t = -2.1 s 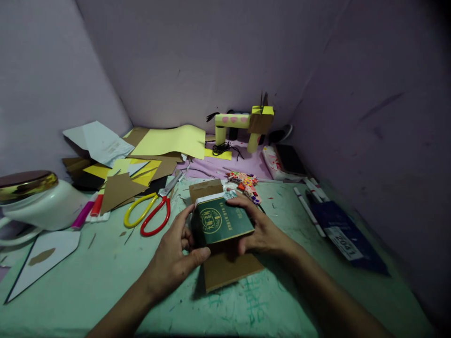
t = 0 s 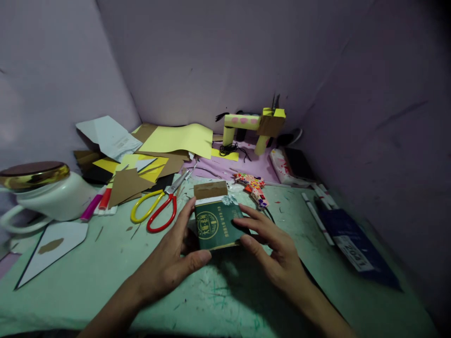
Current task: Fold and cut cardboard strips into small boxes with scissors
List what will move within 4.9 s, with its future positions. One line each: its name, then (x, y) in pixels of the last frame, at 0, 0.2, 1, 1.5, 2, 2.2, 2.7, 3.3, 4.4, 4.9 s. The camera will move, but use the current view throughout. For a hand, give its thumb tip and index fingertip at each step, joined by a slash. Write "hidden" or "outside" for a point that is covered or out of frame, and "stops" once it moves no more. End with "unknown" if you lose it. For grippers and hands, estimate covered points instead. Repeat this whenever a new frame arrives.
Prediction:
left hand: (209, 248)/(193, 200) (208, 249)/(193, 200) (208, 247)/(190, 200) (206, 246)/(192, 199) (205, 250)/(193, 198) (208, 247)/(193, 200) (205, 247)/(193, 200) (196, 183)/(190, 171) (218, 226)/(215, 196) (226, 246)/(229, 202)
right hand: (243, 237)/(233, 222) (242, 240)/(234, 222) (241, 239)/(235, 219) (243, 240)/(236, 223) (244, 239)/(235, 223) (244, 240)/(234, 224) (229, 246)/(227, 226) (230, 242)/(225, 230) (233, 241)/(228, 230) (232, 244)/(231, 230)

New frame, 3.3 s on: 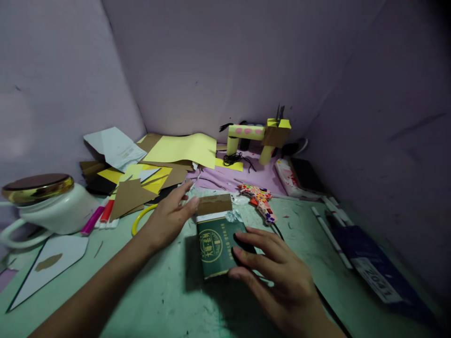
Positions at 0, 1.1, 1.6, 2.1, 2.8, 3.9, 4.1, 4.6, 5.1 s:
green cardboard strip with gold emblem and colored dots: (221, 248) (224, 239) (227, 246) (227, 242) (209, 228) (212, 239) (212, 241) (207, 242) (202, 225)
green cardboard strip with barcode: (214, 205) hidden hidden hidden (188, 254) (183, 274) (183, 277) (185, 272) (187, 268)
left hand: (200, 198)/(194, 184) (224, 246)/(220, 212) (233, 269)/(235, 218) (225, 266)/(226, 216) (193, 213)/(203, 204) (189, 219)/(205, 216) (187, 220)/(204, 217) (182, 216)/(198, 205) (183, 202)/(202, 197)
right hand: (237, 266)/(232, 252) (241, 266)/(235, 254) (240, 270)/(238, 253) (229, 289)/(236, 202) (228, 268)/(228, 203) (224, 273)/(245, 222) (225, 276)/(245, 226) (224, 283)/(246, 231) (212, 254)/(224, 216)

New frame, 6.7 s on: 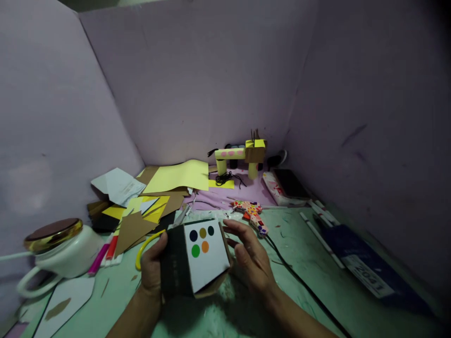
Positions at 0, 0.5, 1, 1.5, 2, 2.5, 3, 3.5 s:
green cardboard strip with gold emblem and colored dots: (202, 256) (202, 248) (205, 240) (205, 228) (170, 213) (177, 208) stops
green cardboard strip with barcode: (211, 287) (204, 278) (210, 265) (225, 256) (217, 254) (234, 212) (226, 230) (215, 251)
left hand: (170, 233)/(182, 231) (198, 273)/(199, 242) (201, 278)/(197, 220) (199, 262)/(193, 216) (158, 222)/(165, 216) (182, 235)/(179, 226) (205, 194)/(212, 196) (195, 262)/(215, 237)
right hand: (236, 248)/(227, 225) (213, 307)/(218, 218) (221, 277)/(225, 212) (232, 254)/(234, 236) (247, 279)/(237, 287) (251, 251)/(244, 262) (206, 300)/(220, 298) (224, 316)/(214, 315)

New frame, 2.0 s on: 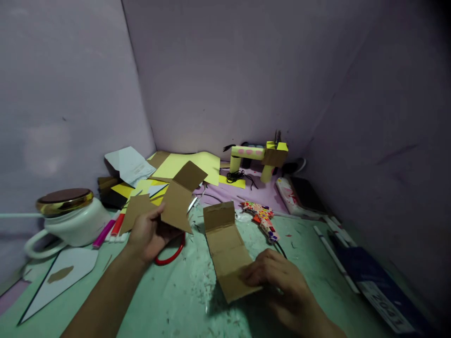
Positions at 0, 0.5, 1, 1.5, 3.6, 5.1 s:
green cardboard strip with gold emblem and colored dots: (179, 200) (188, 196) stops
green cardboard strip with barcode: (228, 252) (253, 212) (238, 228) (227, 249) (222, 265) (227, 250)
left hand: (168, 207)/(176, 203) (194, 225)/(192, 215) (220, 188)/(226, 190) (203, 254)/(228, 233) (201, 292)/(216, 263) (211, 269)/(209, 281)
right hand: (258, 283)/(248, 289) (269, 256)/(259, 265) (208, 294)/(224, 295) (237, 319)/(221, 314) (272, 298)/(257, 294) (240, 274)/(241, 284)

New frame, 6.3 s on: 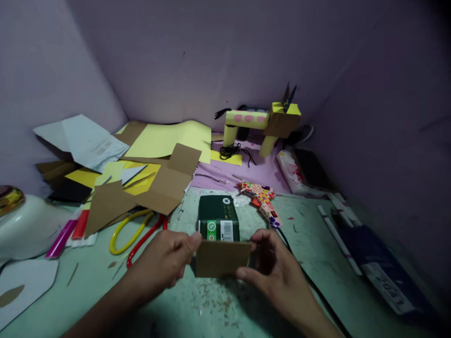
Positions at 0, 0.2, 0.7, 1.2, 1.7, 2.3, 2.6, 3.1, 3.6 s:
green cardboard strip with barcode: (220, 238) (219, 241) (218, 261) (218, 267) (219, 276) (222, 291) (224, 295) (224, 301) (211, 299)
left hand: (201, 238)/(188, 265) (194, 215)/(187, 238) (205, 229)/(194, 239) unknown

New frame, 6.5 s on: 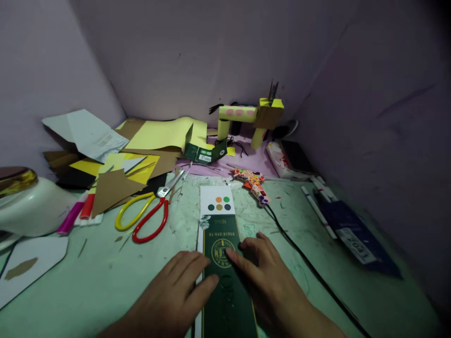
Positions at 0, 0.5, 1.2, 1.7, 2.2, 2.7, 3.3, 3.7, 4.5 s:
green cardboard strip with gold emblem and colored dots: (224, 258) (226, 259) (220, 228) (216, 226) (216, 226) (216, 226) (226, 238) (221, 238) (217, 240)
left hand: (188, 294)/(212, 276) (196, 277)/(214, 270) (206, 243)/(194, 257) (205, 206)/(199, 210) (216, 194)/(215, 188) (220, 194)/(215, 189) (214, 241)/(234, 237) (206, 286)/(228, 263) (190, 234)/(198, 232)
right hand: (240, 273)/(225, 252) (253, 278)/(234, 269) (235, 246)/(247, 219) (229, 257)/(216, 231) (223, 261)/(216, 237) (221, 262)/(216, 238) (225, 260)/(224, 259) (254, 270)/(250, 277) (249, 282)/(226, 252)

